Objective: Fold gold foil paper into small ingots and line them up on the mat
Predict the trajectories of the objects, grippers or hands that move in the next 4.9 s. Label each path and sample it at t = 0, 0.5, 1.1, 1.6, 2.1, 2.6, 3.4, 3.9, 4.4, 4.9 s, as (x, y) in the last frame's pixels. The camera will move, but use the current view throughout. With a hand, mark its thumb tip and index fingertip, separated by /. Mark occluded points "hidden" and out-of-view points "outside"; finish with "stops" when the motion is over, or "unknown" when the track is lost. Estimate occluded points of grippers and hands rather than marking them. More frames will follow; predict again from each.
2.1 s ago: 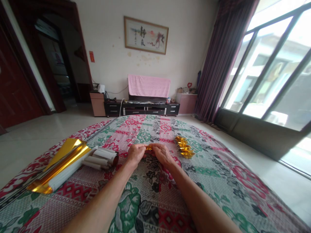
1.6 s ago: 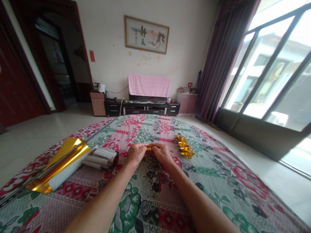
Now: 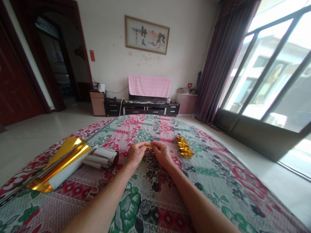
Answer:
right hand: (153, 146)/(149, 142) (153, 145)/(149, 144) (153, 144)/(149, 145) (153, 144)/(150, 148) (153, 145)/(150, 147) (154, 144)/(149, 146) (154, 143)/(150, 145) (156, 142)/(151, 143) (152, 145)/(148, 147) (151, 146)/(150, 149)

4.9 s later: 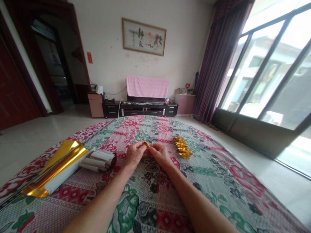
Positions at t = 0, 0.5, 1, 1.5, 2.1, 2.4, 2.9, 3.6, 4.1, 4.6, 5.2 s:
right hand: (149, 147)/(148, 150) (150, 147)/(148, 150) (150, 147)/(149, 150) (150, 147)/(150, 146) (151, 146)/(151, 145) (152, 146)/(149, 142) (152, 146)/(149, 143) (152, 147)/(148, 145) stops

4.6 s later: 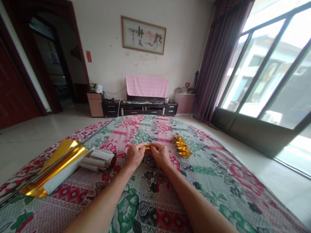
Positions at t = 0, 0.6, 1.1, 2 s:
right hand: (152, 147)/(148, 145) (152, 147)/(147, 146) (152, 147)/(147, 148) (152, 148)/(148, 152)

